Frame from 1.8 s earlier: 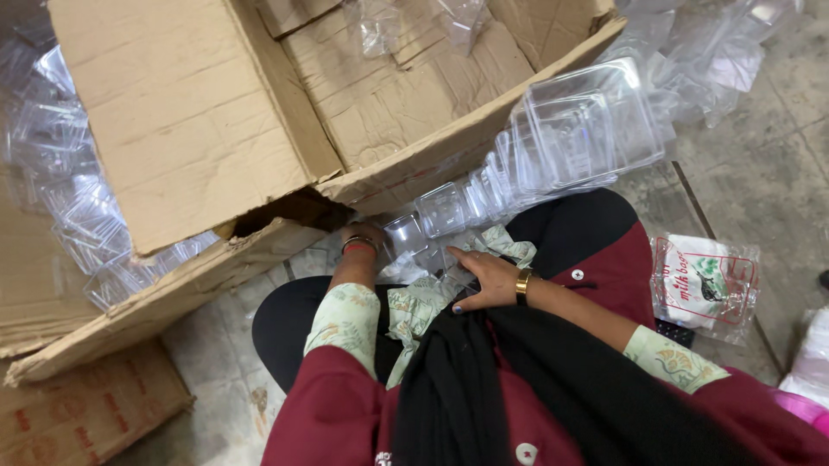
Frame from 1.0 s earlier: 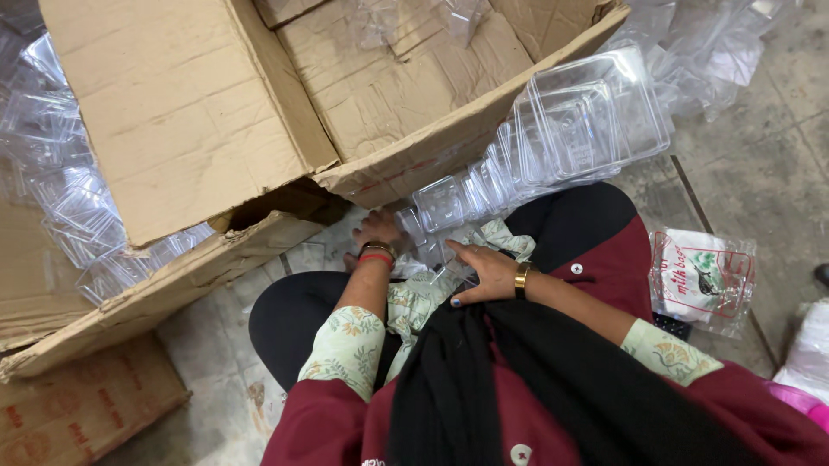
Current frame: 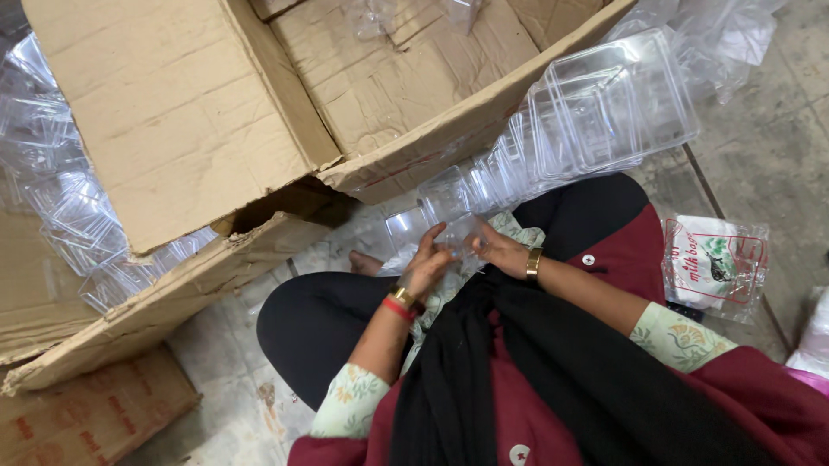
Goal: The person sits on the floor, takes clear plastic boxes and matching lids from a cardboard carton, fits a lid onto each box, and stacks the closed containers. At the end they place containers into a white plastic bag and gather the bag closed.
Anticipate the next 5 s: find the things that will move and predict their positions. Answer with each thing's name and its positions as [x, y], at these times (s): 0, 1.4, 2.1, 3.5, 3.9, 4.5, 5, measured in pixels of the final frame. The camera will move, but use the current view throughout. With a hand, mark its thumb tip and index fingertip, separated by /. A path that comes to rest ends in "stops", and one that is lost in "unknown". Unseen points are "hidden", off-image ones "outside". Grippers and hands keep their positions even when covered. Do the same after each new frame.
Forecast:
small clear plastic box: [460, 241] [456, 237] [436, 237] hidden hidden hidden hidden
left hand: [449, 252]/[442, 224] [452, 246]/[433, 209] [420, 218]/[420, 220] [408, 226]/[404, 226] [388, 227]/[381, 222] [448, 222]/[444, 208] [435, 280]/[429, 268]
right hand: [477, 243]/[472, 217] [466, 251]/[464, 218] [464, 259]/[467, 222] [622, 275]/[686, 268] [480, 307]/[469, 284] [485, 305]/[491, 248] [476, 304]/[478, 243]

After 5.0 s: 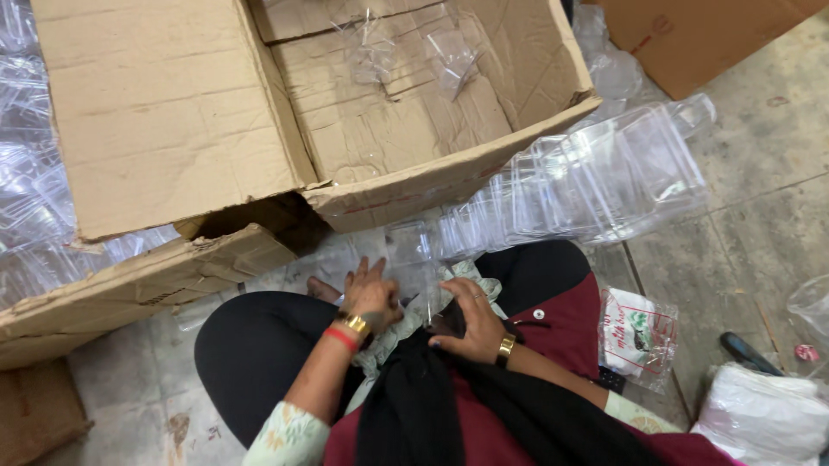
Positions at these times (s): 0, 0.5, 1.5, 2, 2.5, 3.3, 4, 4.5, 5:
small clear plastic box: [444, 311] [419, 298] [411, 295] [406, 292] [408, 310] [366, 267] hidden hidden hidden
left hand: [393, 316]/[390, 304] [411, 312]/[405, 258] [419, 323]/[411, 265] [381, 264]/[386, 266] [398, 264]/[398, 258] [356, 267]/[354, 264] [398, 305]/[402, 303] [225, 238]/[227, 236] [135, 260]/[138, 256]
right hand: [434, 344]/[443, 284] [424, 318]/[425, 273] [422, 310]/[416, 274] [411, 313]/[418, 276] [429, 324]/[411, 290] [414, 267]/[405, 249] [402, 341]/[415, 266] [417, 325]/[417, 280] [412, 297]/[419, 270]

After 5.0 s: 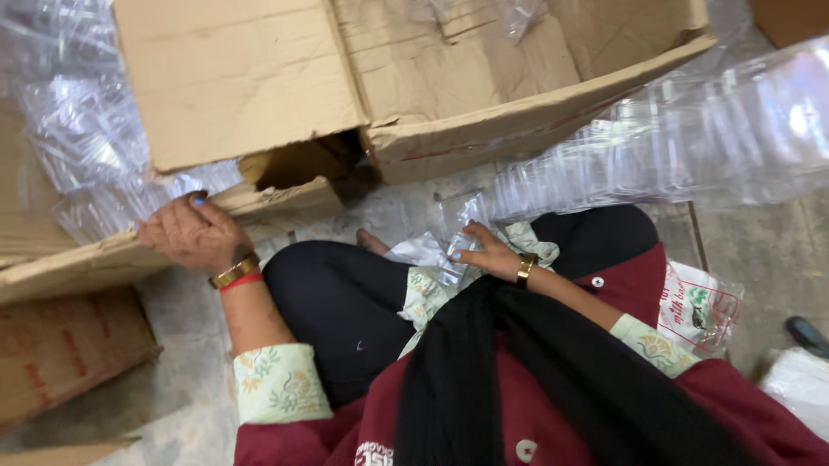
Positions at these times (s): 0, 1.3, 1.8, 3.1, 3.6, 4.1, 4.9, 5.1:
small clear plastic lid: hidden hidden hidden [442, 227] [454, 243] [465, 230] [461, 236] [453, 239]
right hand: [459, 256]/[465, 228] [456, 257]/[459, 228] [458, 256]/[461, 227] [469, 240]/[460, 218] [463, 257]/[452, 230] [478, 233]/[461, 218] [462, 253]/[455, 217] [456, 273]/[467, 213]

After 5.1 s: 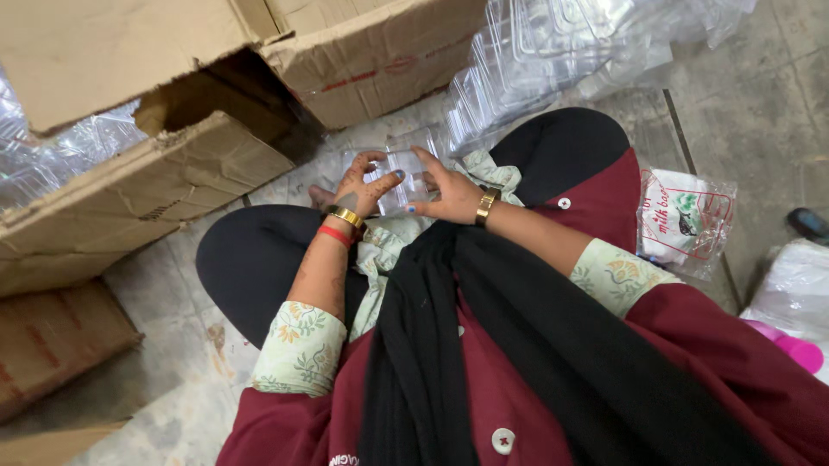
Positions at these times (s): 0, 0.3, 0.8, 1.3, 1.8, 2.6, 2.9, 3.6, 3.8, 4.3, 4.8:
small clear plastic box: [405, 179] [408, 181] [403, 172] [413, 159] stops
small clear plastic lid: [403, 173] [404, 176] [402, 168] [412, 154] stops
bunch of white plastic bags: hidden hidden hidden hidden hidden hidden hidden [359, 184] [359, 184] [362, 185] [398, 172]
left hand: [401, 178]/[385, 156] [413, 182]/[391, 156] [393, 161]/[380, 148] [413, 149]/[378, 119] [388, 184]/[372, 184] [373, 191]/[368, 191] [364, 186]/[362, 181] [399, 250]/[400, 238] [400, 248]/[407, 235] [401, 250]/[405, 236] [358, 220]/[349, 196]
right hand: [413, 210]/[415, 145] [420, 214]/[429, 144] [419, 178]/[420, 147] [432, 184]/[433, 150] [436, 185]/[439, 175] [440, 195]/[436, 188] [438, 199]/[435, 190] [387, 198]/[392, 182] [381, 208]/[387, 196] [378, 203]/[392, 205] [453, 200]/[458, 195]

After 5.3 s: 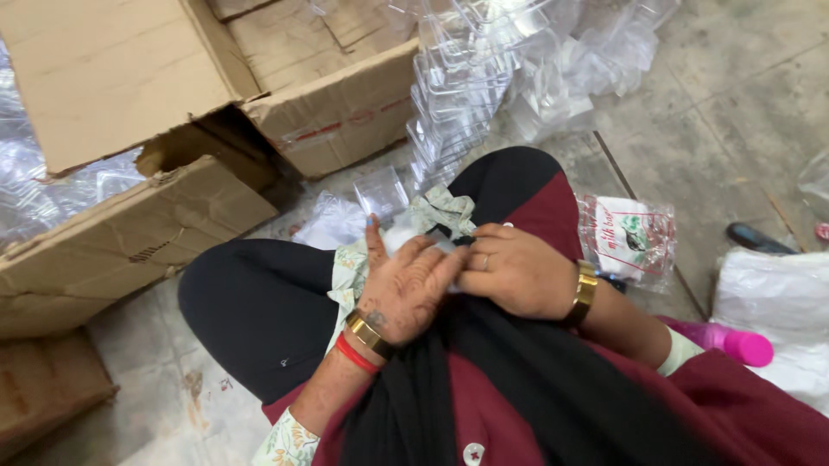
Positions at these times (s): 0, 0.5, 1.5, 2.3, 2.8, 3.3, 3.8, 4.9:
bunch of white plastic bags: [421, 242] [450, 253] [448, 276] [448, 278] [453, 273] [557, 108] hidden [568, 245]
thin translucent plastic bag: hidden hidden hidden hidden [438, 255] [492, 133] [505, 104] [558, 167]
clear square plastic container: outside outside outside outside outside outside hidden [559, 168]
left hand: [450, 288]/[464, 254] [438, 281]/[427, 260] [419, 261]/[419, 261] [420, 259]/[420, 260] [408, 251]/[416, 257] [416, 122]/[408, 97] [441, 66]/[438, 23] [501, 209]/[493, 180]
right hand: [476, 285]/[462, 278] [464, 246]/[454, 237] [455, 252]/[443, 246] [453, 255]/[449, 246] [485, 237]/[466, 247] [570, 106]/[570, 91] unknown

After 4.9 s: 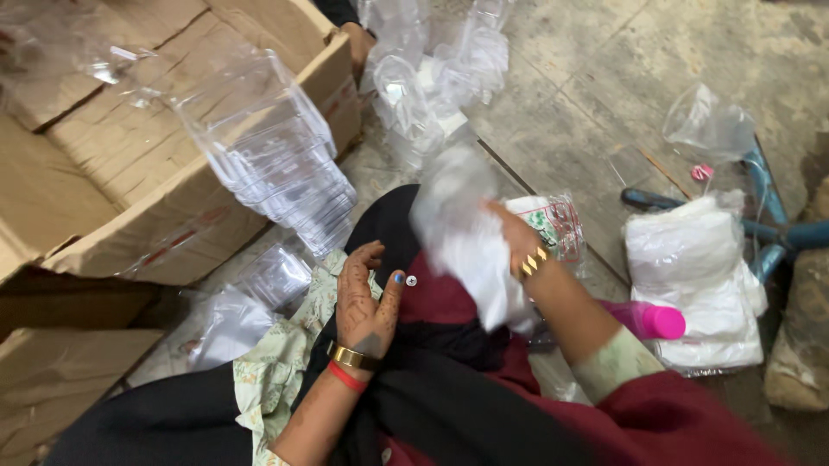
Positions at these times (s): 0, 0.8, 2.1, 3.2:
bunch of white plastic bags: [486, 272] [436, 300] [418, 318] [400, 335]
thin translucent plastic bag: [453, 194] [444, 178] stops
clear square plastic container: [453, 197] [445, 180] stops
left hand: [398, 277]/[381, 249] [410, 285]/[396, 264] [379, 304]/[380, 300] [262, 303]/[274, 294]
right hand: [484, 207]/[473, 210] [441, 250]/[422, 254] [419, 280]/[412, 278] [420, 271]/[419, 269]

